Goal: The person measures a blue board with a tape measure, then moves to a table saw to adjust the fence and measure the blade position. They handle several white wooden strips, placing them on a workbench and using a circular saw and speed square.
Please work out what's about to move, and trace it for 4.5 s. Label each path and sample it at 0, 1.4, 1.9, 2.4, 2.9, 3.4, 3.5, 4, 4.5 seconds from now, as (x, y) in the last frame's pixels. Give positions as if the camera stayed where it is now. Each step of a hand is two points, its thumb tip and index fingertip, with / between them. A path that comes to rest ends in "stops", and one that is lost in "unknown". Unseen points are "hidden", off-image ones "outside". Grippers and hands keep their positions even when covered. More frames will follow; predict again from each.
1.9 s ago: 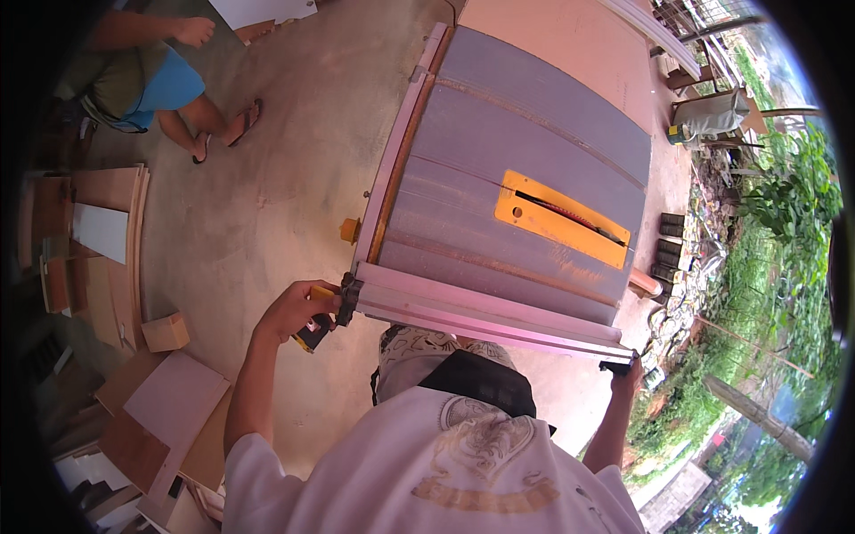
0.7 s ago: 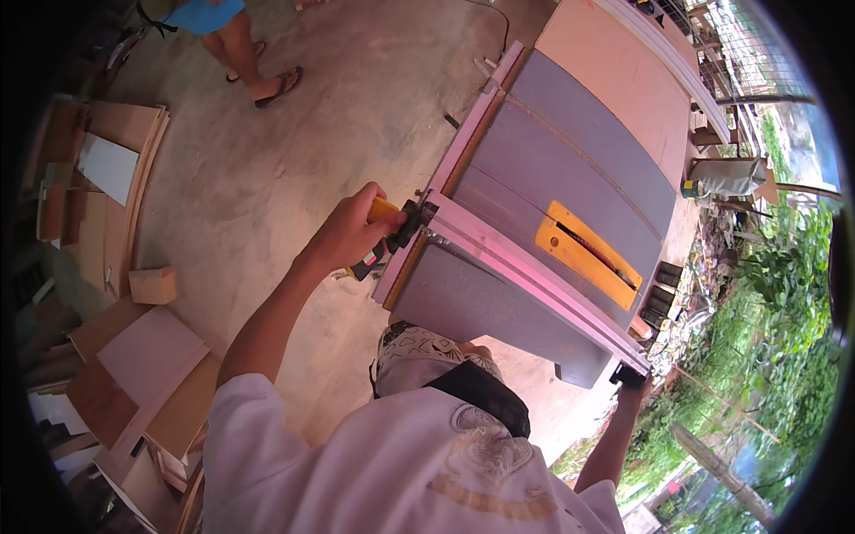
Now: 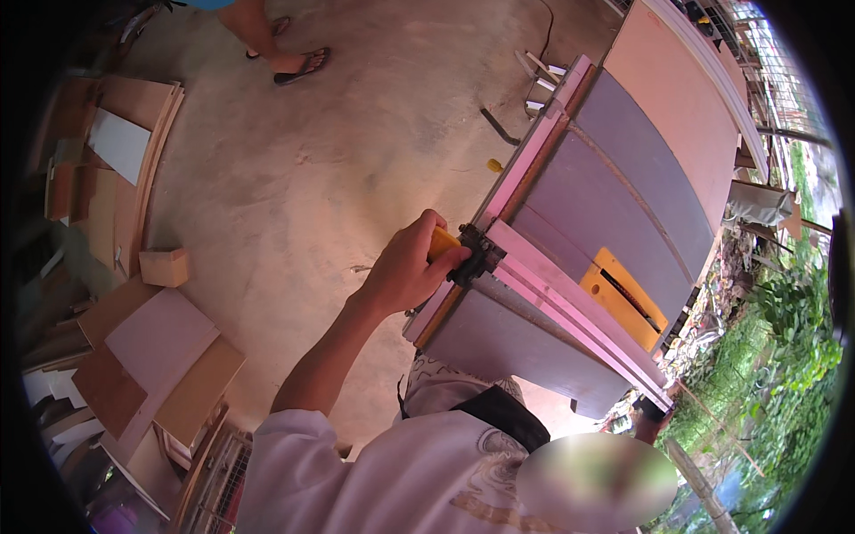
yellow and black tape measure: hidden (388, 272) (352, 248) (353, 269) (361, 266) (403, 289) (419, 301) (407, 293) (416, 274)
aluminium table saw rip fence: (581, 314) (595, 340) (601, 340) (606, 340) (599, 340) (582, 318) (571, 311) (569, 282) (582, 288)
left hand: (463, 250)/(442, 237) (430, 205)/(408, 216) (381, 166)/(378, 192) (382, 177)/(374, 203) (394, 180)/(385, 199) (442, 212)/(396, 209) (454, 220)/(422, 240) (466, 230)/(433, 224) (443, 222)/(449, 231)
right hand: (665, 392)/(661, 385) (650, 379)/(643, 383) (654, 377)/(644, 381) (648, 368)/(640, 373) (641, 367)/(635, 366) (644, 364)/(629, 350) (639, 364)/(629, 351) (654, 365)/(639, 353) (581, 362)/(607, 335)

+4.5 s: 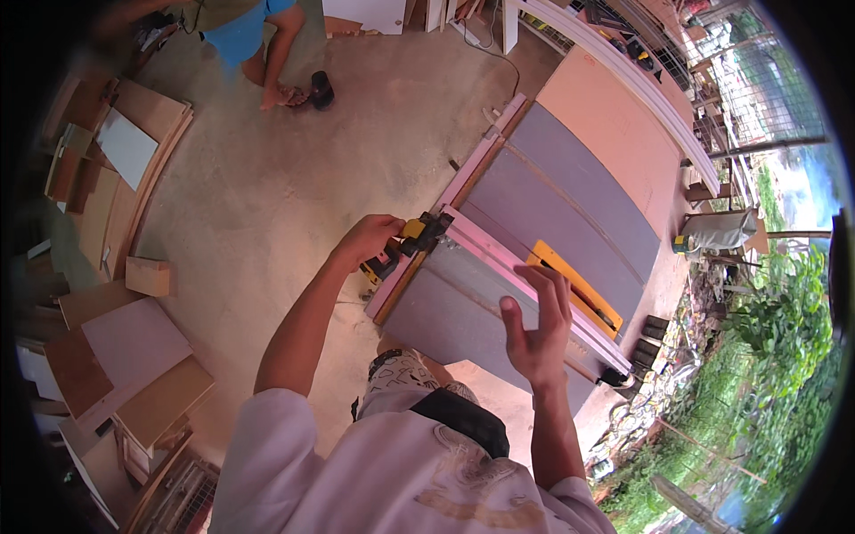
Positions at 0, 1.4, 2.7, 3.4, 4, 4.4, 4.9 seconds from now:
yellow and black tape measure: (379, 263) hidden (364, 266) (319, 309) (244, 309) (240, 246) (357, 248)
aluminium table saw rip fence: (528, 283) (480, 282) (525, 290) (541, 299) stops
left hand: (403, 217)/(408, 230) (412, 256)/(423, 233) (409, 230)/(389, 239) (337, 262)/(342, 268) (236, 293)/(245, 278) (259, 236)/(274, 221) (385, 254)/(391, 253)
right hand: (514, 298)/(532, 271) (437, 243)/(441, 222) (436, 211)/(443, 207) (547, 410)/(545, 413) (388, 365)/(397, 361) (426, 338)/(426, 338) (377, 341)/(384, 335)

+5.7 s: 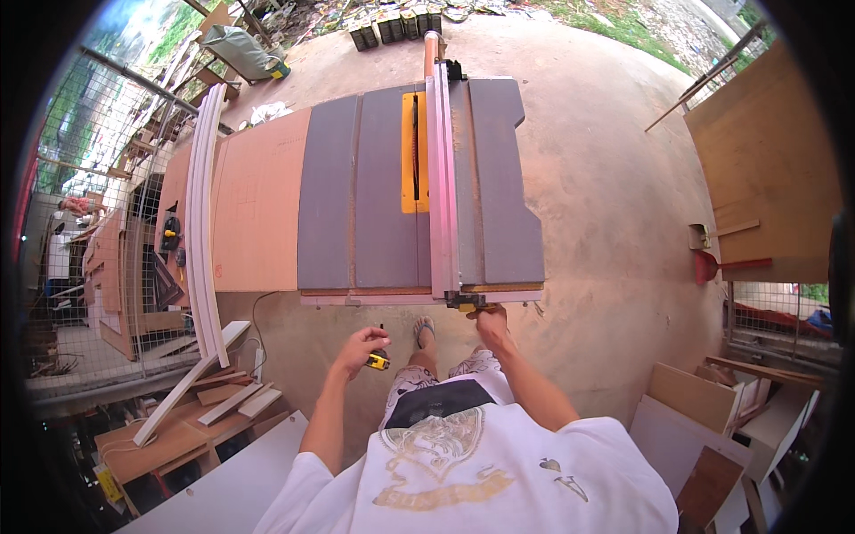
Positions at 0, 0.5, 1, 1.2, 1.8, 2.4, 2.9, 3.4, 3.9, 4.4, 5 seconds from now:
yellow and black tape measure: (378, 360) (422, 324) (436, 306) (442, 312) (454, 312) (448, 307) (478, 315) (478, 312) (488, 310) (492, 312) (508, 310)
aluminium table saw rip fence: (442, 174) (457, 181) (452, 178) (465, 174) (466, 173) (474, 182) (497, 185) (497, 183) (504, 183) (509, 183) (517, 193)
left hand: (388, 338)/(387, 333) (439, 295)/(427, 282) (462, 280)/(439, 276) (468, 281)/(440, 277) (475, 282)/(463, 296) (464, 277)/(466, 291) (487, 283)/(487, 290) (488, 283)/(484, 286) (493, 282)/(492, 285) (500, 281)/(495, 284) (505, 283)/(496, 286)

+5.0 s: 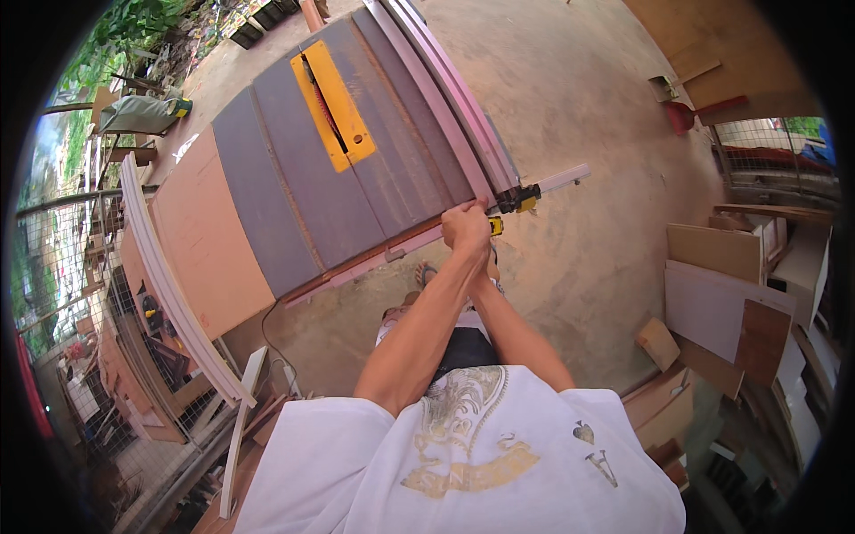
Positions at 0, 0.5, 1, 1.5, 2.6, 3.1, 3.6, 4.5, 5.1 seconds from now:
yellow and black tape measure: (494, 226) (508, 229) (497, 220) (569, 184) (347, 259) (388, 266) (378, 251) (357, 259) (356, 254)
aluminium table saw rip fence: (452, 100) (456, 81) (456, 71) (477, 60) (523, 60) stops
left hand: (478, 199)/(471, 205) (510, 194)/(492, 205) (515, 181)/(483, 188) (574, 161)/(546, 164) (334, 256)/(347, 250) (402, 280)/(384, 244) (388, 254)/(386, 244) (371, 262)/(364, 250) (372, 256)/(364, 250)
right hand: (475, 228)/(465, 223) (461, 228)/(460, 226) (467, 231)/(454, 240) (455, 230)/(447, 241) (476, 232)/(470, 241) (400, 246)/(404, 241) (554, 120)/(550, 110) (581, 85)/(576, 80) (582, 87)/(577, 82)

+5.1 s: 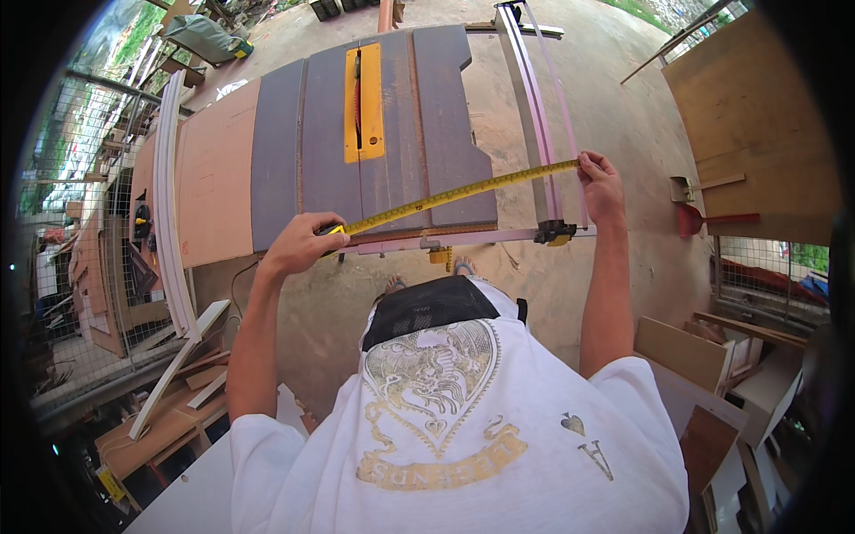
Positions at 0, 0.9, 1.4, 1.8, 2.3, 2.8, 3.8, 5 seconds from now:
yellow and black tape measure: (333, 234) (326, 161) (333, 164) (337, 162) (339, 157) (341, 144) (350, 132) (347, 133)
left hand: (344, 239)/(341, 234) (330, 169)/(329, 158) (340, 169)/(336, 156) (343, 167)/(339, 154) (345, 162)/(342, 149) (346, 150)/(344, 137) (355, 138)/(350, 128) (350, 141)/(345, 129)
right hand: (585, 157)/(583, 152) (450, 296)/(463, 289) (436, 266)/(459, 266) (444, 263)/(460, 262) (434, 261)/(443, 262) (443, 261)/(453, 259) (461, 259)/(445, 261) (434, 268)/(438, 268)

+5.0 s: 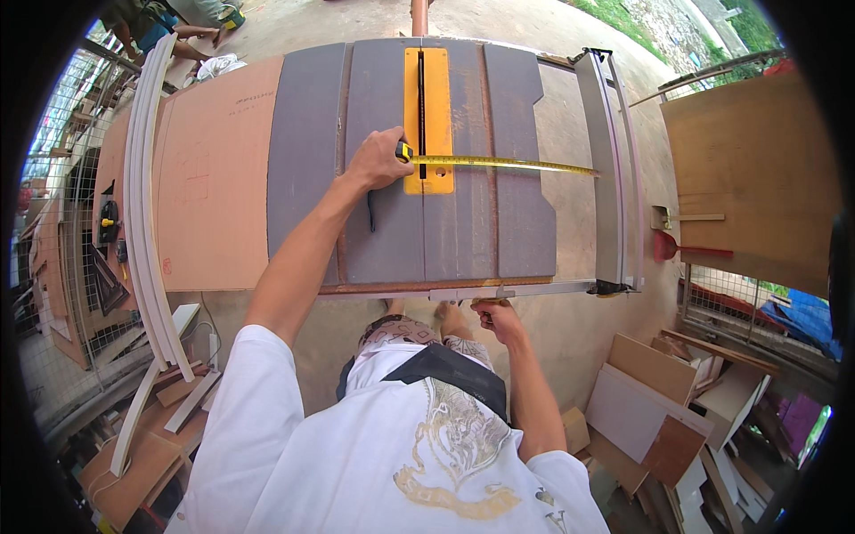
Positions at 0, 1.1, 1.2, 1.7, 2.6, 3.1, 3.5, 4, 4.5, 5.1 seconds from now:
aluminium table saw rip fence: (613, 171) (611, 166) (612, 170) (611, 160) (611, 160) (603, 152) (601, 152) (587, 145) (568, 138) (553, 129)
right hand: (473, 306)/(477, 305) (473, 315)/(480, 312) (473, 315)/(479, 313) (473, 320)/(474, 311) (482, 334)/(483, 327) (485, 324)/(488, 324) (488, 330)/(490, 329) (484, 327)/(489, 325) (480, 329)/(483, 326) (479, 329)/(483, 331)

